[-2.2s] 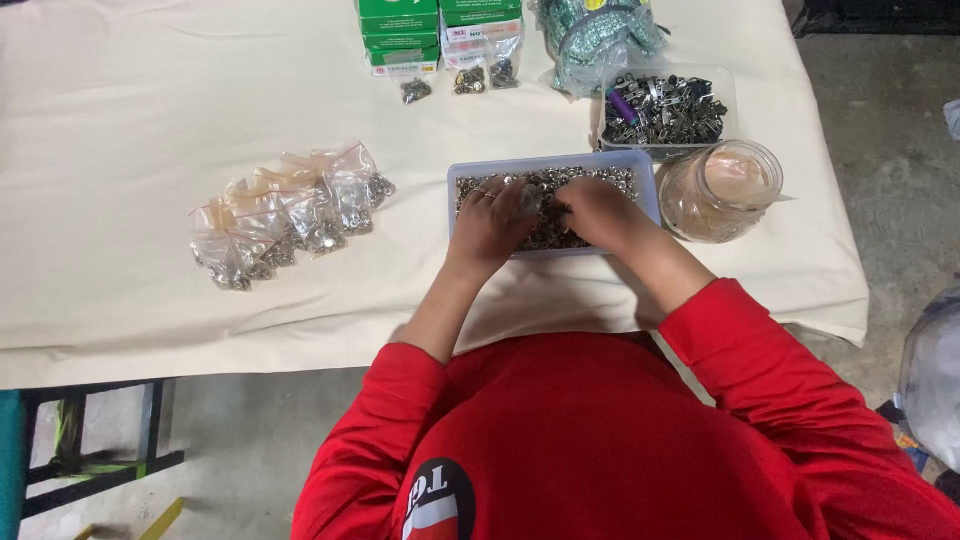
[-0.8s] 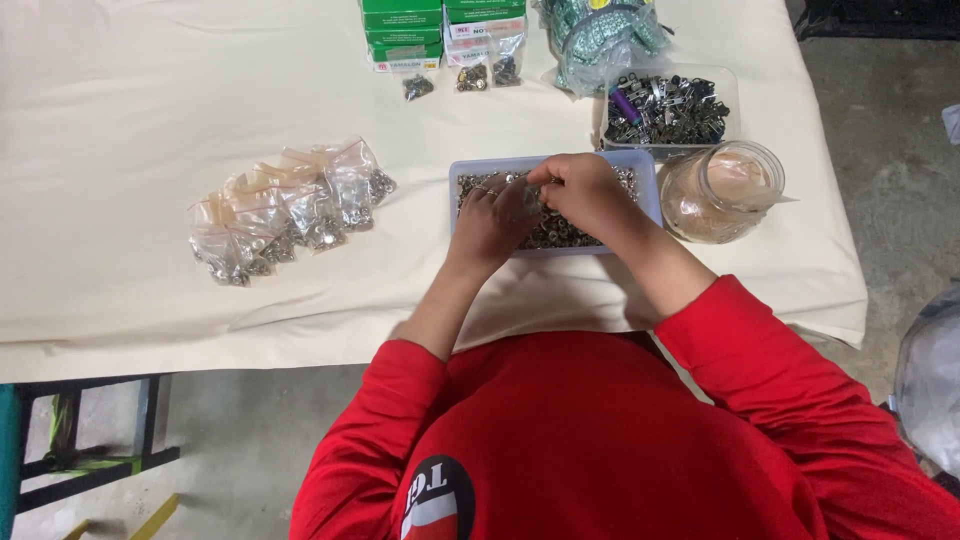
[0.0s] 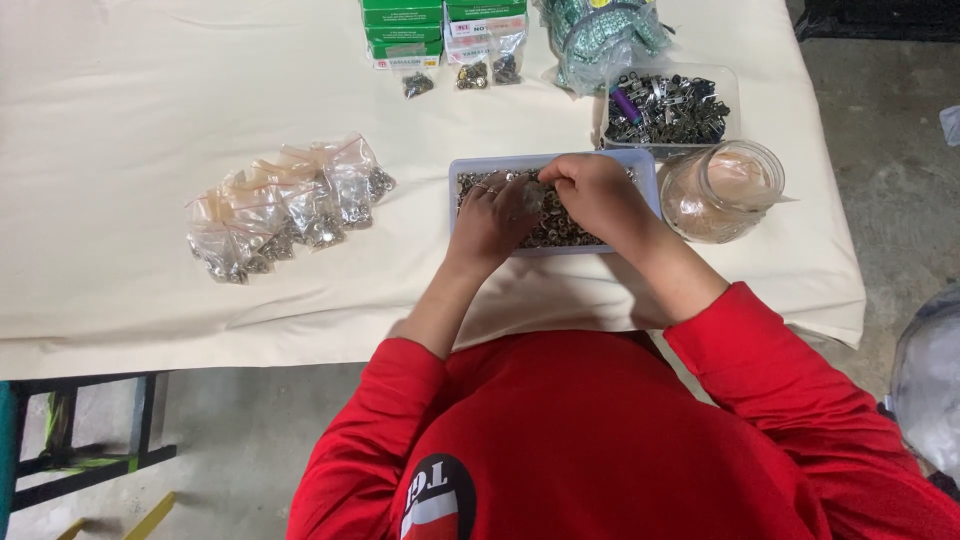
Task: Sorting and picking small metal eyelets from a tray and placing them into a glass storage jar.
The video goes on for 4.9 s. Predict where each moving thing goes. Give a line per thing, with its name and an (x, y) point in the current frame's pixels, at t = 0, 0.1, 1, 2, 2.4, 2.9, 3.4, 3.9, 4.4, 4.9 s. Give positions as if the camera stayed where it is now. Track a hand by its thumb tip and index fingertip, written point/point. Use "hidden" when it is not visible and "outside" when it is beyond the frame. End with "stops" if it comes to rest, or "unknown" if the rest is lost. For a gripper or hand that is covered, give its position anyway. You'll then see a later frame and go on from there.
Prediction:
small clear zip bag of eyelets: (526, 199) (524, 198) (439, 279) (226, 290) (235, 276) (248, 248) (262, 246) (290, 247) stops
small clear zip bag: hidden hidden hidden hidden hidden hidden hidden (743, 192) (730, 196) (546, 254)
left hand: (539, 212)/(526, 175) (539, 210)/(527, 172) (461, 252)/(478, 235) (287, 295)/(279, 260) (287, 278)/(281, 249) (270, 272)/(251, 249) (310, 282)/(281, 261) (348, 272)/(329, 243) (390, 273)/(386, 241) (516, 288)/(520, 250)
right hand: (560, 180)/(542, 178) (566, 181)/(546, 171) (457, 228)/(456, 226) (529, 290)/(507, 264) (611, 283)/(591, 254) (664, 272)/(647, 243) (817, 188)/(804, 175) (743, 206)/(753, 182) (756, 203)/(749, 207) (595, 270)/(583, 261)

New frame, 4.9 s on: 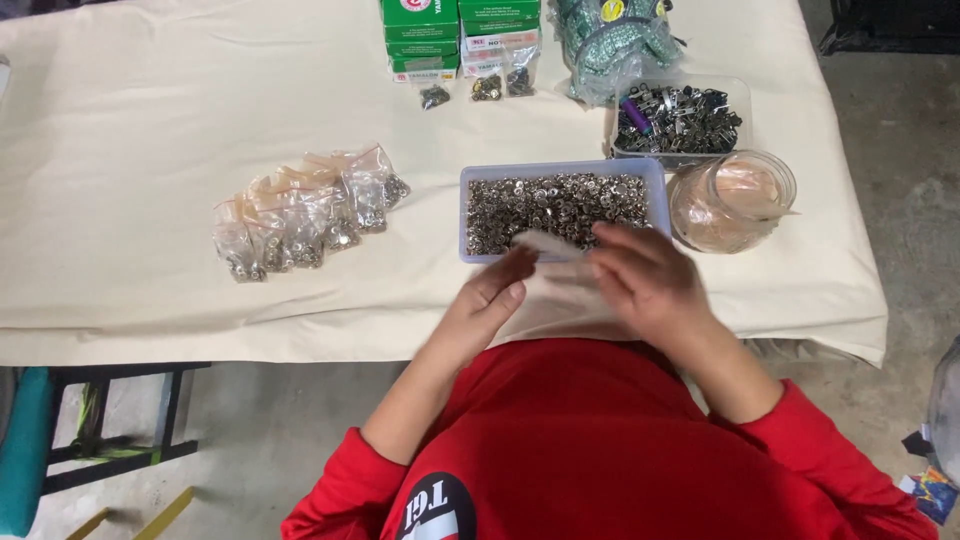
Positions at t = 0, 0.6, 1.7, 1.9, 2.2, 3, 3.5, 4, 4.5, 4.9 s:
small clear zip bag: (552, 251) (529, 281) (543, 304) (546, 312) (550, 320) (565, 346) (551, 336) (532, 339) (541, 322) (521, 309)
left hand: (522, 283)/(528, 248) (508, 276)/(525, 263) (556, 299)/(563, 286) (560, 307)/(571, 294) (563, 308)/(576, 296) (569, 362)/(586, 327) (559, 371)/(573, 333) (551, 372)/(567, 340) (548, 353)/(564, 318) (529, 342)/(543, 304)
right hand: (600, 268)/(589, 258) (561, 295)/(547, 283) (559, 309)/(551, 298) (555, 315)/(546, 301) (555, 322)/(540, 319) (570, 359)/(584, 375) (550, 350)/(582, 376) (528, 347)/(578, 370) (547, 305)/(526, 306) (475, 210)/(466, 195)

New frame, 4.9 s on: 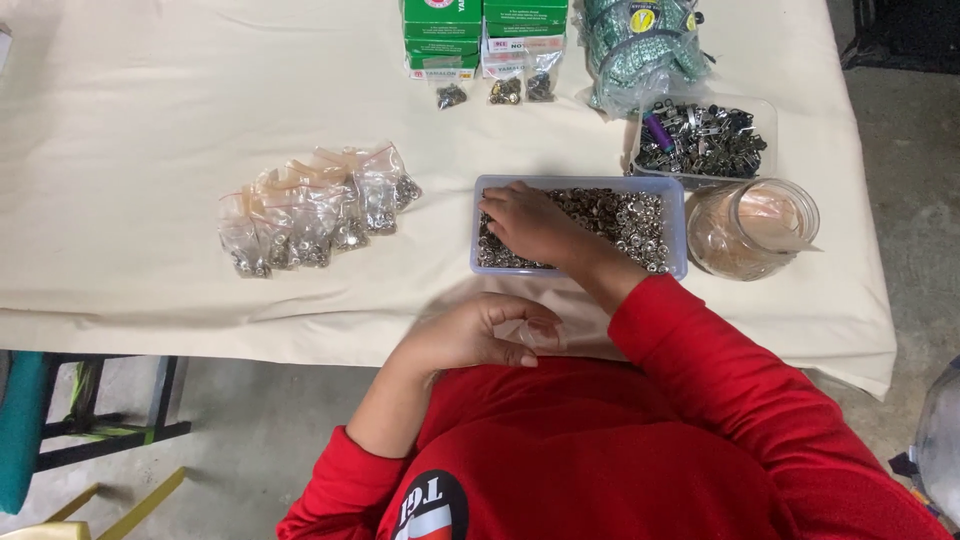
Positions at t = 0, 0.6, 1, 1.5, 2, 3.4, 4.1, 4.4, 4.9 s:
small clear zip bag: (533, 336) (534, 214) (539, 224) stops
handful of metal eyelets: hidden hidden (586, 224) (607, 214) (600, 206) (583, 202) (593, 209) (594, 201) (577, 207)
left hand: (540, 371)/(555, 331) (550, 228)/(533, 191) (554, 238)/(540, 200) (554, 241)/(542, 202) (560, 238)/(546, 200) stops
right hand: (486, 222)/(477, 204) (579, 256)/(569, 235) (587, 225)/(582, 211) (614, 200)/(599, 194) (592, 211)/(582, 196) (579, 206)/(565, 192) (586, 200)/(567, 186) (593, 210)/(574, 192) (575, 214)/(560, 195)

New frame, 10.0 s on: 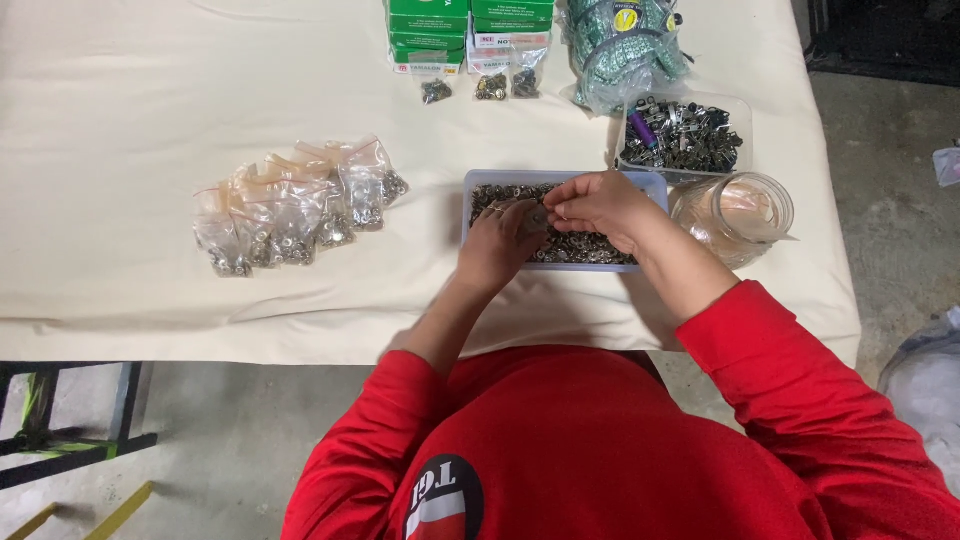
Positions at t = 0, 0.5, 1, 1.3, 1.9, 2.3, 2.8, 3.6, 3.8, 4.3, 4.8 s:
handful of metal eyelets: hidden hidden hidden hidden hidden hidden (594, 215) (558, 207) stops
right hand: (559, 211)/(548, 198) (563, 213)/(547, 199) (569, 207)/(557, 193) (555, 211)/(539, 197) (574, 216)/(559, 211) (571, 243)/(565, 223) (598, 199)/(586, 189) (563, 210)/(552, 197) stops

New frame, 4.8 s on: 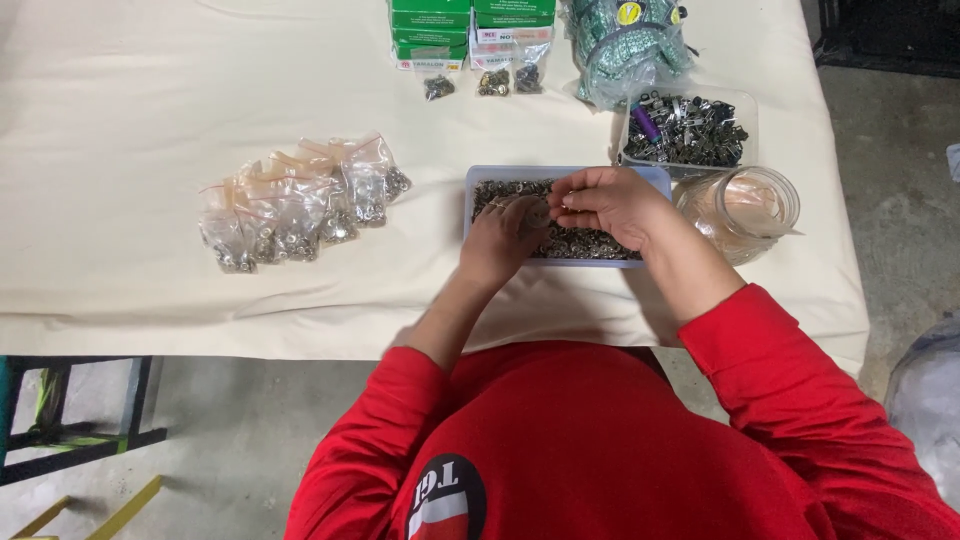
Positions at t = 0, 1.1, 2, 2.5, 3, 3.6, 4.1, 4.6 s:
left hand: (553, 225)/(536, 192) (554, 226)/(537, 193) (548, 223)/(537, 191) (550, 227)/(536, 193) (552, 231)/(535, 194) (552, 230)/(533, 195) (546, 230)/(540, 199) (559, 240)/(550, 232)
right hand: (566, 202)/(554, 189) (561, 205)/(545, 194) (565, 203)/(549, 187) (565, 204)/(547, 193) (565, 206)/(542, 190) (552, 201)/(523, 191) (564, 215)/(545, 205) (556, 195)/(543, 190)

